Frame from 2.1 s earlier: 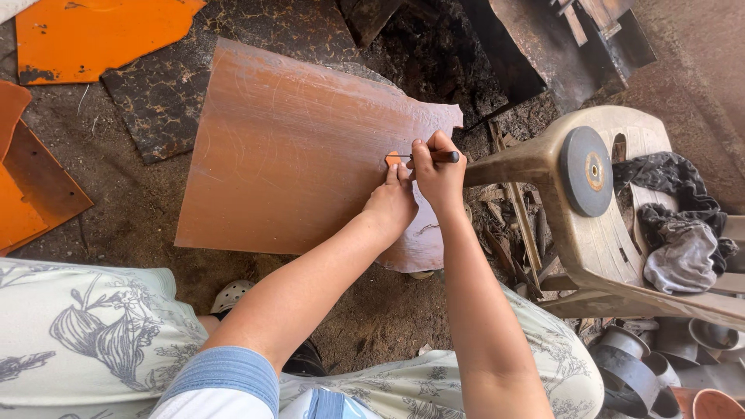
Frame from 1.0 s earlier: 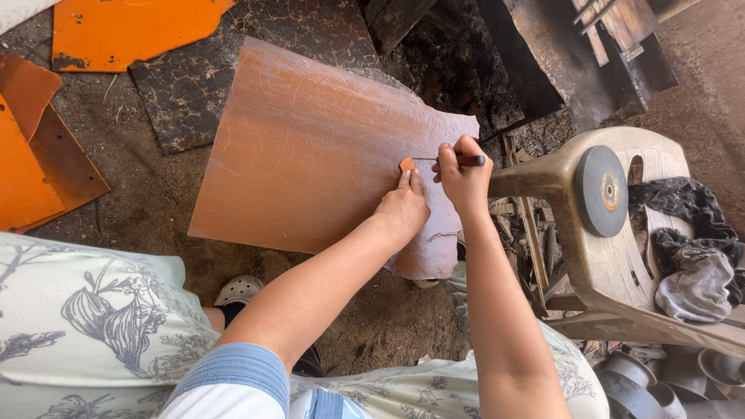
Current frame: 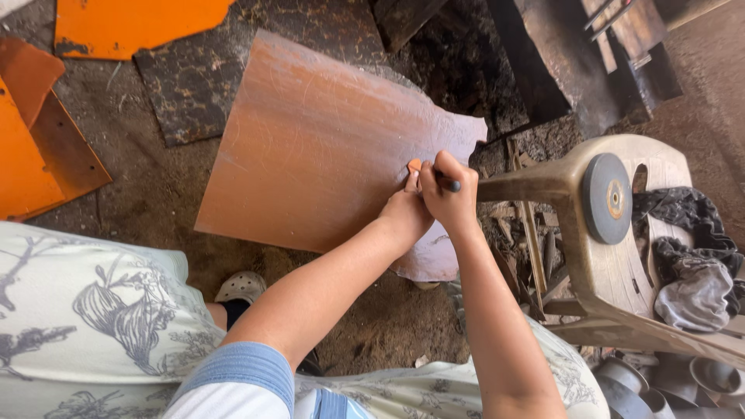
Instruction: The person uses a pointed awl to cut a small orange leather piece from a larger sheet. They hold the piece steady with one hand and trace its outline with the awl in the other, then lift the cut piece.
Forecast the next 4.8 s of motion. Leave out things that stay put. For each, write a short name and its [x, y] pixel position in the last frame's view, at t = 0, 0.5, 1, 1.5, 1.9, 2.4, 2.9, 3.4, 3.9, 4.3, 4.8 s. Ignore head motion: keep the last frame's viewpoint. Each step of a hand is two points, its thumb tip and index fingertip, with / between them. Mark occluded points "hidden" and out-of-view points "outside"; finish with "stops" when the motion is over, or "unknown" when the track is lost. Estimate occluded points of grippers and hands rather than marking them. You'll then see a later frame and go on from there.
awl with dark wooden handle: [439, 178] [492, 203] [454, 198] [451, 175] [445, 210] [500, 208] [463, 211] [519, 214] [496, 208] [492, 214] [502, 216]
small curved orange piece: [414, 166] [420, 175] [427, 184] [427, 186] [429, 181] [429, 185] [453, 201] [492, 201] [463, 197] [429, 200] [422, 195]
large brown sheet: [338, 154] [338, 154] [338, 154] [338, 154] [338, 154] [338, 154] [349, 159] [319, 144] [342, 145] stops
left hand: [417, 213]/[426, 198] [423, 206]/[426, 185] [426, 211]/[431, 144] [427, 210]/[430, 143] [425, 209]/[431, 142] [427, 186]/[428, 134] [259, 151]/[225, 121] [214, 125]/[209, 94] [369, 141]/[369, 133] [422, 188]/[425, 174] [406, 170]/[411, 154]
right hand: [428, 161]/[443, 177] [495, 185]/[491, 198] [448, 177]/[450, 194] [448, 161]/[459, 175] [439, 191]/[449, 209] [489, 194]/[487, 191] [447, 206]/[468, 200] [491, 212]/[508, 212] [460, 205]/[486, 210] [463, 218]/[481, 220] [476, 208]/[491, 217]

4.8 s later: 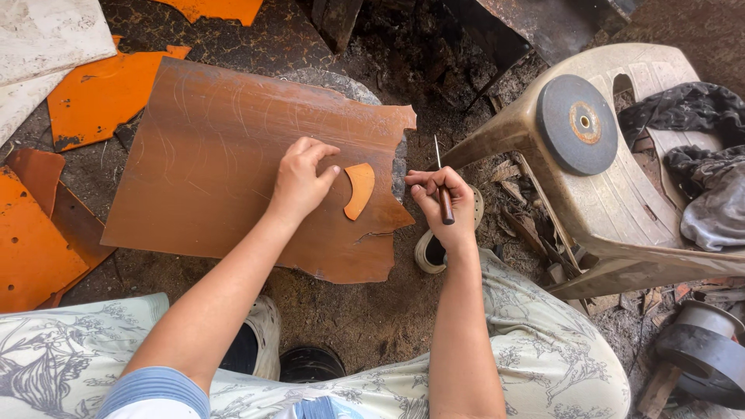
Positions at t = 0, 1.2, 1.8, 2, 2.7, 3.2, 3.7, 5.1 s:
awl with dark wooden handle: [443, 189] [423, 183] [420, 181] [416, 180] [412, 220] [386, 250] [376, 244] [378, 196]
left hand: [335, 170]/[335, 153] [356, 223]/[365, 181] [354, 224]/[365, 182] [355, 223]/[366, 183] [353, 224]/[364, 187] [358, 209]/[363, 191] [353, 206]/[353, 192] [351, 221]/[362, 133]
right hand: [414, 188]/[430, 193] [415, 164]/[419, 178] [410, 161]/[414, 177] [408, 160]/[412, 177] [401, 199]/[406, 218] [382, 224]/[389, 243] [363, 220]/[369, 240] [360, 177]/[376, 195]

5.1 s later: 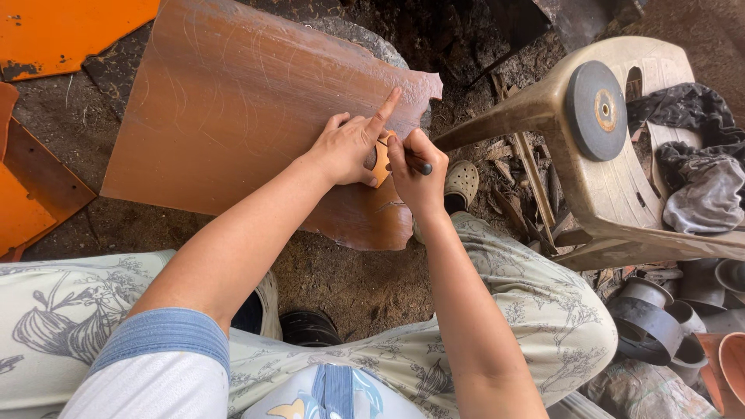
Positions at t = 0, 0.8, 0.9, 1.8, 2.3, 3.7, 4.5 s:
awl with dark wooden handle: [409, 158] [408, 170] [439, 157] [423, 111] [578, 116] [663, 130] [601, 127]
small curved orange piece: [381, 161] [383, 157] [383, 157] [393, 148] [394, 154] [405, 176] [398, 194]
left hand: [372, 185]/[394, 91] [370, 185]/[396, 110] [368, 183]/[391, 130] [375, 179]/[381, 156] [385, 174]/[387, 150] [390, 182]/[383, 177] [375, 197]/[374, 201]
right hand: [392, 138]/[407, 157] [395, 153]/[404, 169] [429, 136]/[432, 155] [405, 100]/[414, 118] [560, 89]/[563, 112] [685, 110]/[648, 103] [596, 101]/[572, 94]

